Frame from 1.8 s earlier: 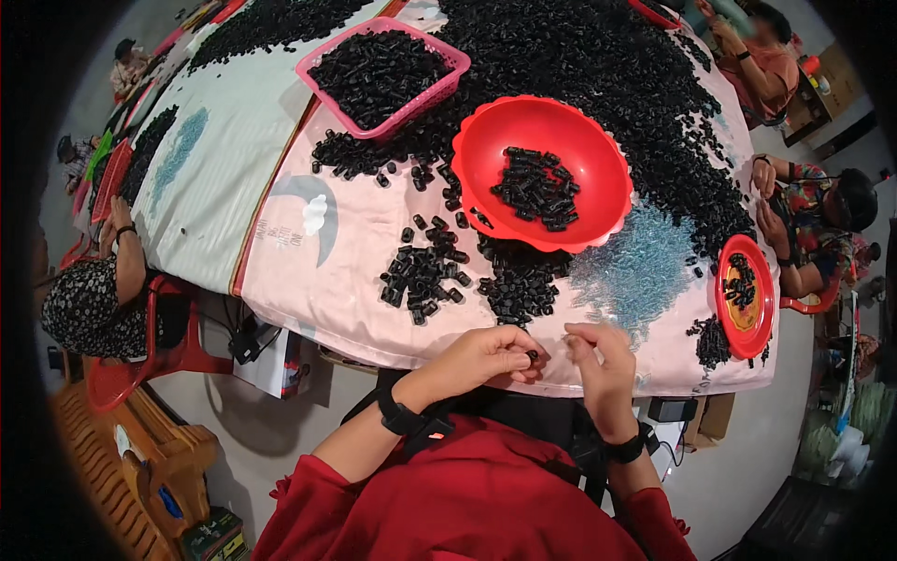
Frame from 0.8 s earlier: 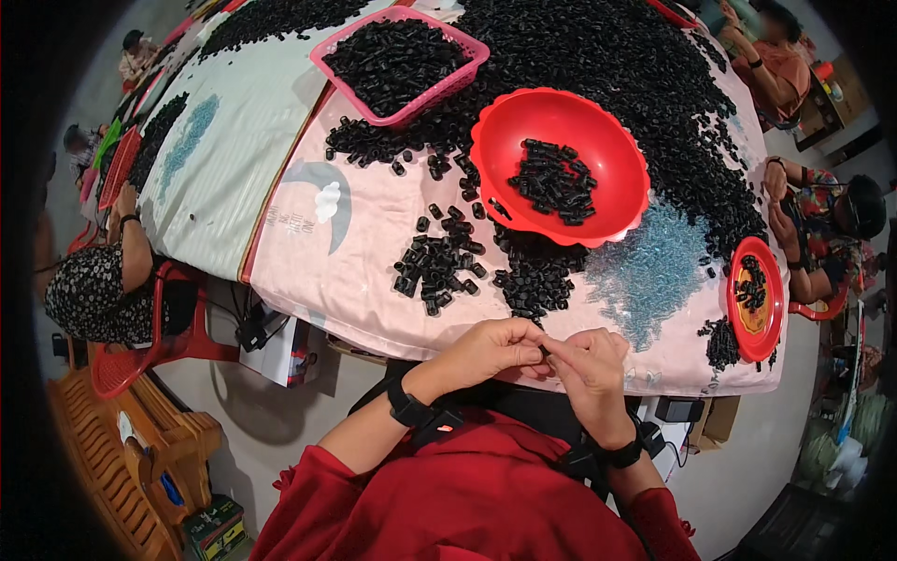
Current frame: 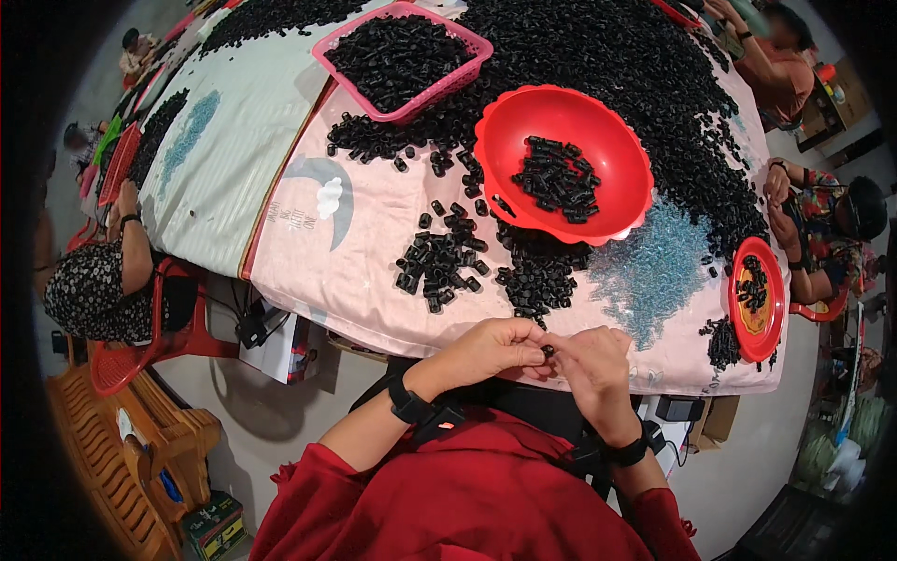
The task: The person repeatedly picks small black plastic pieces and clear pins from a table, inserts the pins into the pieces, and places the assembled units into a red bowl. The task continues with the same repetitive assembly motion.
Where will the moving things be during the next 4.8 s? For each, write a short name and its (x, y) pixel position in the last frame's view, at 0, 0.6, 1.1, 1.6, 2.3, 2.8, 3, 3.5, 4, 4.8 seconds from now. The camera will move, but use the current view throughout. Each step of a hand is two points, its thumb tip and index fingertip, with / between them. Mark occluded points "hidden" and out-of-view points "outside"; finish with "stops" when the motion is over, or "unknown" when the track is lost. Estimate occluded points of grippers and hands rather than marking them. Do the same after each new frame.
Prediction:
small black plastic piece: (548, 351) (542, 388) (542, 383) (547, 362) (556, 347) (558, 347) (557, 347) (559, 350) (558, 354) (540, 335)
left hand: (542, 353)/(555, 348) (534, 395)/(548, 391) (535, 392)/(548, 388) (540, 371)/(554, 366) (550, 353)/(558, 348) (550, 355)/(557, 349) (551, 355)/(558, 349) (550, 349)/(558, 354) (551, 352)/(556, 360) (531, 335)/(540, 336)
right hand: (564, 358)/(554, 335) (549, 349)/(532, 316) (549, 335)/(560, 328) (561, 334)/(565, 316) (570, 347)/(573, 333) (565, 349)/(566, 334) (564, 350)/(565, 335) (548, 372)/(559, 338) (545, 373)/(561, 344) (549, 371)/(560, 336)

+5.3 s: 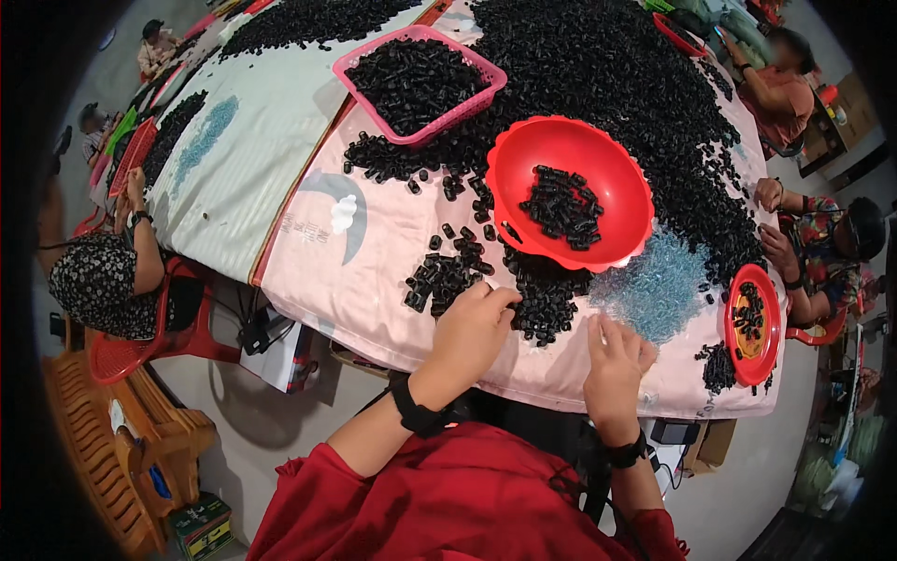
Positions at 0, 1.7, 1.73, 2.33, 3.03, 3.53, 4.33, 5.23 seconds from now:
left hand: (509, 313)/(512, 301) (540, 368)/(552, 365) (539, 368)/(552, 365) (540, 370)/(552, 367) (539, 367)/(549, 364) (536, 380)/(548, 377) (536, 372)/(545, 374) (539, 366)/(547, 369)
right hand: (602, 355)/(596, 319) (581, 338)/(591, 335) (582, 337)/(592, 335) (567, 360)/(569, 359) (551, 369)/(551, 358) (562, 357)/(562, 341) (569, 352)/(572, 345) (557, 367)/(553, 353)

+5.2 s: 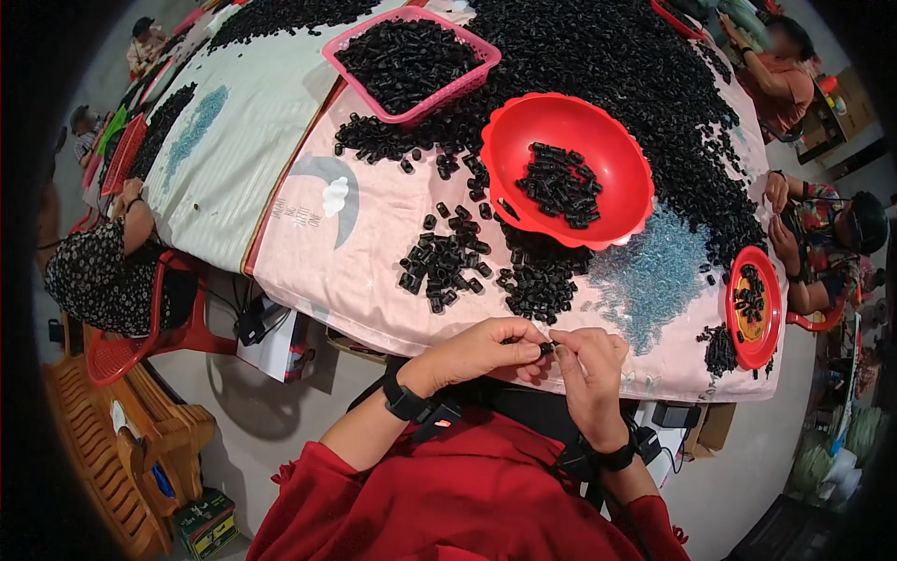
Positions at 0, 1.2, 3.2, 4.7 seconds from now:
small black plastic piece: (545, 348) (554, 348) (549, 369) hidden
left hand: (539, 348)/(547, 351) (545, 346)/(551, 353) (545, 357)/(545, 376) (526, 329)/(545, 339)
right hand: (558, 349)/(554, 335) (550, 369)/(559, 338) (538, 382)/(552, 362) (600, 313)/(602, 306)

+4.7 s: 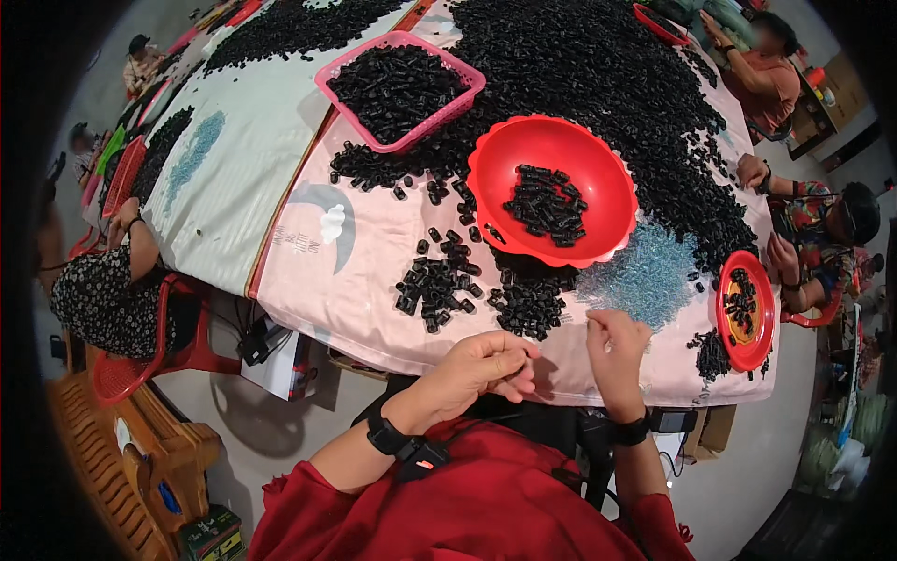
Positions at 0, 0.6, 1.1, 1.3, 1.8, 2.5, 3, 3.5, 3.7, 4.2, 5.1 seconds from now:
left hand: (516, 345)/(535, 353) (511, 331)/(527, 328) (548, 211)/(537, 198) (555, 201)/(530, 186) (491, 245)/(489, 247) (480, 294)/(473, 283) (500, 304)/(494, 296) (517, 319)/(510, 309) (516, 320)/(511, 306) (525, 341)/(523, 325) (525, 358)/(544, 350)
right hand: (590, 326)/(591, 319) (579, 332)/(575, 326) (609, 324)/(612, 318) (605, 326)/(608, 320) (595, 329)/(598, 321) (593, 336)/(594, 328) (562, 347)/(551, 320) (558, 345)/(548, 315) (553, 345)/(544, 315) (548, 346)/(540, 317) (565, 359)/(566, 349)

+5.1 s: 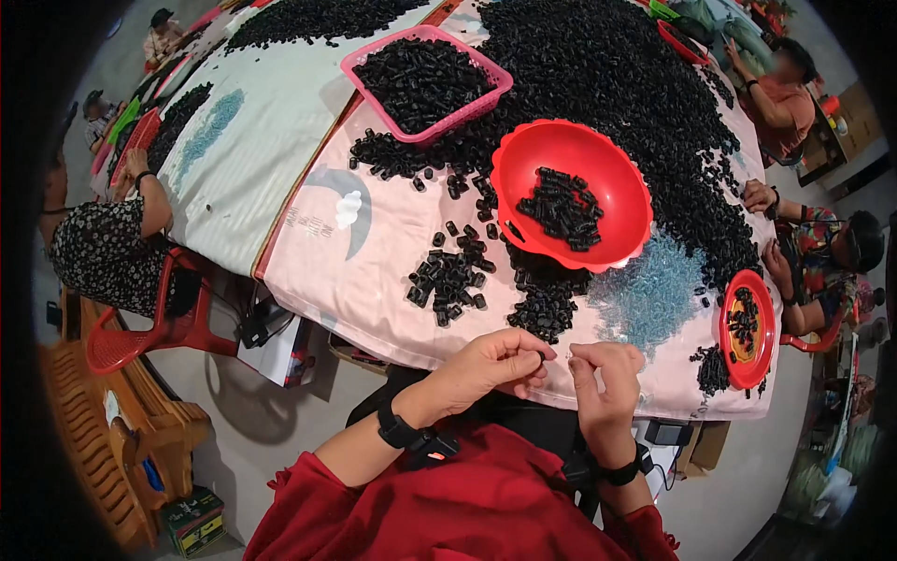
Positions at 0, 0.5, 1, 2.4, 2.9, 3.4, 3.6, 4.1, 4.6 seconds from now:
small black plastic piece: (541, 358) (541, 368) (545, 368) (547, 373) (548, 373) (549, 373) (550, 372) (541, 384) (546, 367)
left hand: (534, 357)/(552, 352) (534, 363)/(545, 357) (539, 368)/(546, 357) (541, 373)/(550, 366) (540, 373)/(549, 364) (541, 374)/(549, 368) (542, 371)/(549, 365) (536, 387)/(540, 381) (542, 367)/(544, 364)
right hand: (574, 361)/(577, 351) (572, 369)/(576, 359) (560, 373)/(562, 365) (561, 377)/(559, 373) (561, 376)/(557, 369) (558, 377)/(559, 372) (558, 375)/(557, 368) (552, 347)/(545, 317) (551, 331)/(551, 312)

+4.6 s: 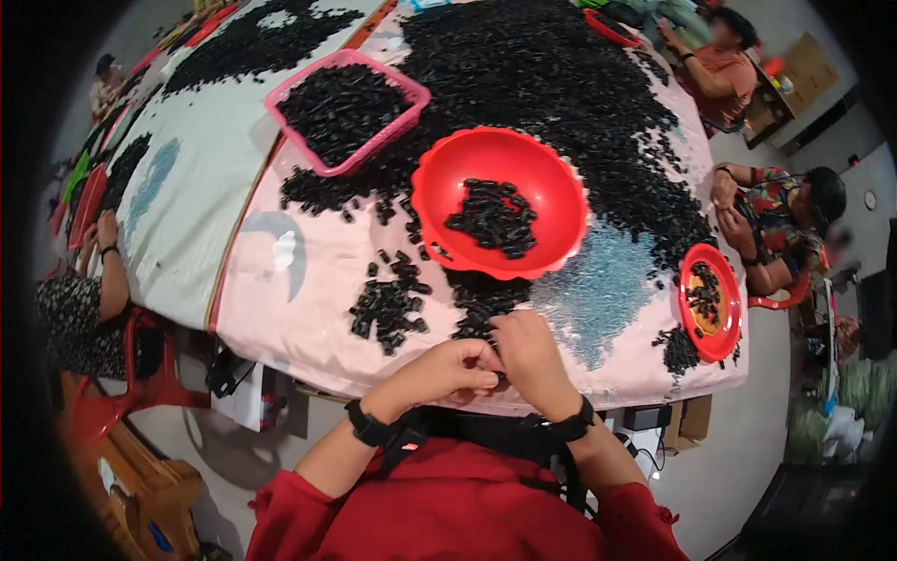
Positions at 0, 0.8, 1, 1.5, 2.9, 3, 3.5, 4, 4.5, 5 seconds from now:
left hand: (495, 379)/(498, 375) (487, 370)/(495, 370) (486, 370)/(493, 370) (489, 372)/(500, 370) (501, 382)/(507, 372) (502, 382)/(508, 372) (502, 377)/(511, 378) (504, 373)/(508, 381) (502, 384)/(502, 401) (501, 379)/(506, 394)
right hand: (499, 342)/(495, 323) (529, 349)/(529, 339) (527, 352)/(527, 345) (525, 363)/(518, 350) (514, 377)/(512, 362) (515, 377)/(513, 361) (509, 392)/(512, 361) (506, 395)/(510, 368) (503, 406)/(511, 386) (500, 399)/(510, 372)

